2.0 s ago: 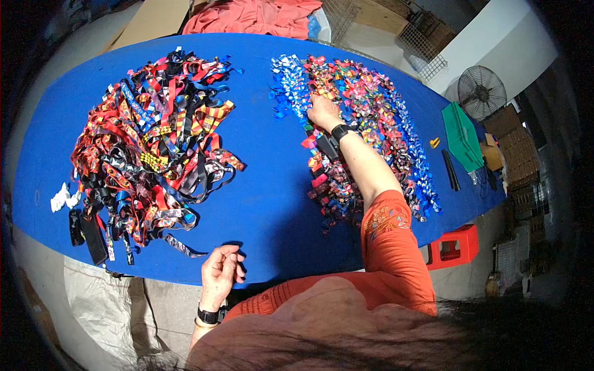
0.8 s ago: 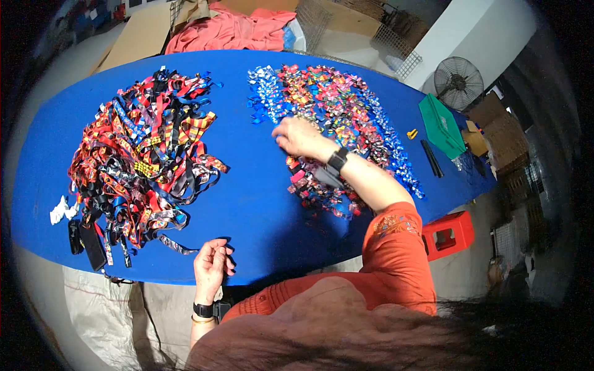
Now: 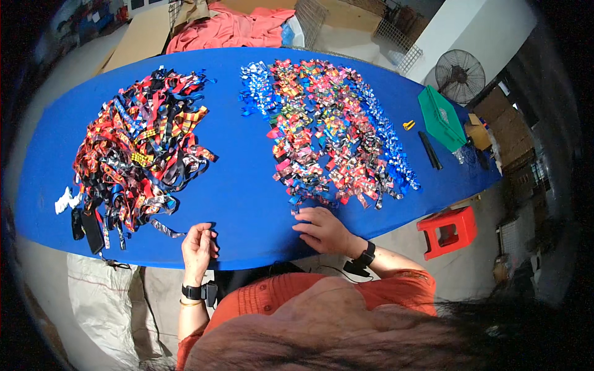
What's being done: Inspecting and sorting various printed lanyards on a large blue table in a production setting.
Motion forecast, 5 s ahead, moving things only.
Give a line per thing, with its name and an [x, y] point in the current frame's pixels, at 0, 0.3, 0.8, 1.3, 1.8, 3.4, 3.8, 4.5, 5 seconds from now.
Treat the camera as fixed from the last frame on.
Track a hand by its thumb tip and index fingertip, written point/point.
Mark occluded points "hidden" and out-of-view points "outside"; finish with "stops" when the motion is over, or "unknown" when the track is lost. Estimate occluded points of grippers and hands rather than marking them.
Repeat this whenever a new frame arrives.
gray and white comic-print lanyard: [163, 228] [163, 228] [163, 228] [163, 228] [163, 228] [163, 228] [158, 227] [190, 216] [196, 215]
left hand: [207, 231]/[210, 226] [203, 233]/[205, 230] [198, 234]/[199, 232] [195, 234]/[196, 232] [196, 233]/[197, 230] [224, 311]/[242, 308] [195, 225]/[180, 209] [227, 235]/[220, 214] [229, 240]/[224, 226]

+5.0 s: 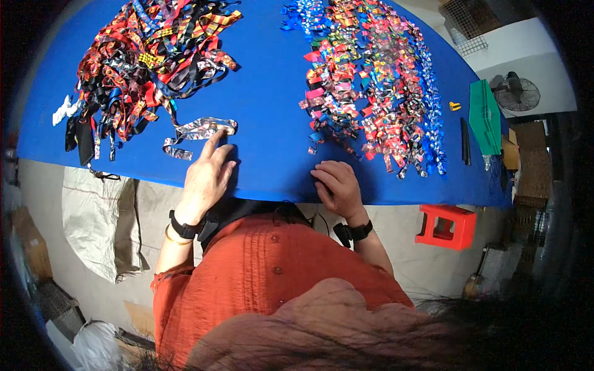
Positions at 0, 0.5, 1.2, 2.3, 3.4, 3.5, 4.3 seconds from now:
gray and white comic-print lanyard: [199, 129] [197, 129] [191, 131] [219, 127] [191, 139] [191, 139] [203, 133]
black patterned lanyard with gray back: hidden hidden hidden [194, 109] [236, 114] [238, 115] [250, 126]
white and red patterned lanyard: hidden hidden hidden [168, 102] [190, 117] [191, 117] [197, 119]
left hand: [230, 164]/[228, 147] [195, 157]/[190, 138] [211, 161]/[204, 137] [203, 135]/[199, 121] [251, 155]/[254, 129] [257, 159]/[259, 133] [261, 176]/[265, 151]

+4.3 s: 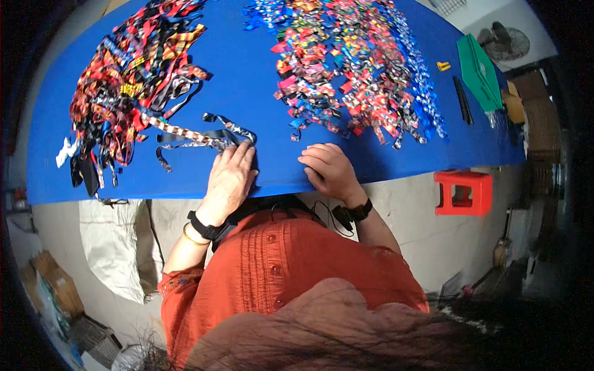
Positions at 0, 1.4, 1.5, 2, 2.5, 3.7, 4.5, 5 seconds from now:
gray and white comic-print lanyard: [190, 144] [194, 142] [194, 142] [181, 145] [177, 142] [152, 142] stops
black patterned lanyard with gray back: [232, 128] [239, 132] [243, 130] [248, 131] stops
left hand: [252, 173]/[251, 148] [248, 185]/[242, 158] [242, 183]/[233, 157] [189, 172]/[171, 150] [164, 146]/[149, 122] [162, 116]/[164, 109] [255, 179]/[258, 161] [252, 185]/[256, 165]
right hand: [310, 167]/[305, 159] [270, 177]/[254, 160] [269, 176]/[256, 155] [274, 173]/[263, 153] stops

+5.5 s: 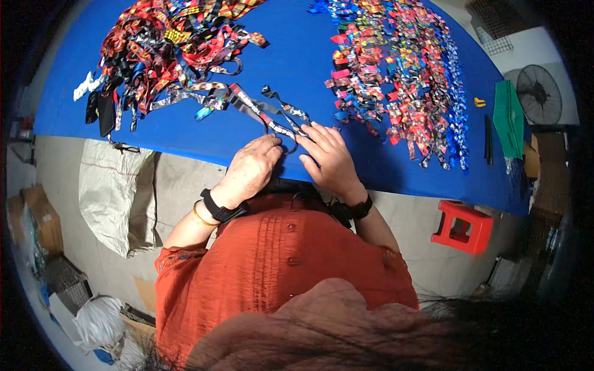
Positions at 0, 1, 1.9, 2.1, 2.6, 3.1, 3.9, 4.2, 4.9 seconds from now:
black Deadpool lanyard: [265, 119] hidden hidden hidden hidden hidden [300, 141] [297, 139] [303, 140]
gray and white comic-print lanyard: [190, 95] [189, 91] [218, 94] [218, 94] hidden hidden hidden hidden hidden
black patterned lanyard with gray back: [293, 110] [291, 112] [270, 102] [244, 88] hidden hidden hidden hidden hidden
left hand: [274, 160]/[280, 150] [168, 59]/[162, 59] [267, 123]/[267, 120] [232, 99]/[233, 98] [190, 54]/[185, 54] [285, 146]/[288, 138] [260, 137]/[253, 136] [238, 136]/[236, 134] [209, 125]/[213, 122]
right hand: [304, 157]/[301, 138] [300, 159]/[297, 139] [292, 155]/[287, 134] [295, 155]/[290, 134] [294, 156]/[291, 132] [284, 163]/[288, 117] [339, 150]/[335, 148] [352, 150]/[347, 148] [383, 157]/[380, 147]

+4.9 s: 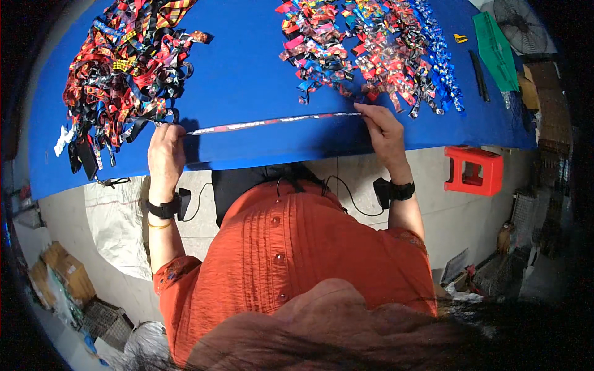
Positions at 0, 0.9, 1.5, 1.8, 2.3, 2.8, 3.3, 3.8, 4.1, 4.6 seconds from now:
black Deadpool lanyard: [272, 122] [270, 134] [271, 137] [279, 136] [273, 135] stops
left hand: [178, 135]/[180, 131] [173, 153]/[175, 144] [169, 165]/[173, 151] [174, 163]/[174, 150] [181, 156]/[176, 149] [191, 149]/[177, 153] [190, 150]/[177, 154] [187, 148]/[175, 151] [183, 148]/[172, 148] [239, 157]/[227, 131]
right hand: [366, 117]/[359, 106] [379, 126]/[370, 119] [379, 133]/[369, 123] [381, 142]/[371, 126] [369, 132]/[373, 124] [373, 133]/[377, 125] [375, 132]/[378, 125] [369, 131]/[374, 123] [367, 131]/[372, 122] [296, 164]/[290, 132]

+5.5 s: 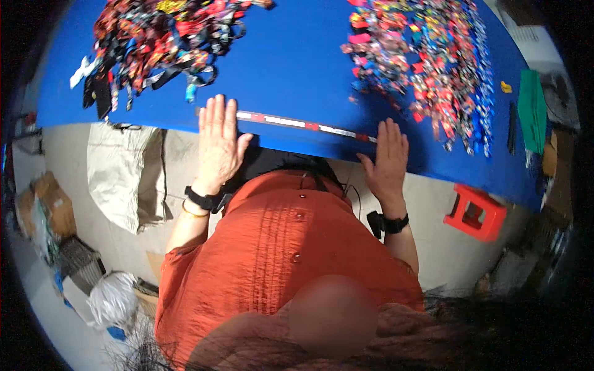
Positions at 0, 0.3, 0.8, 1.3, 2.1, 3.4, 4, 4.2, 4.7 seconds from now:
left hand: [247, 134]/[232, 100] [250, 135]/[254, 106] [239, 132]/[261, 111] [238, 127]/[259, 109] [240, 129]/[254, 107] [238, 138]/[256, 110] [236, 137]/[254, 112] [236, 140]/[254, 113] [242, 140]/[259, 114]
right hand: [361, 156]/[382, 123] [363, 155]/[385, 124] [364, 155]/[384, 124] [307, 161]/[308, 120] [369, 156]/[383, 129] [369, 158]/[383, 129] [336, 166]/[350, 134] [338, 165]/[349, 134] [348, 162]/[354, 134]

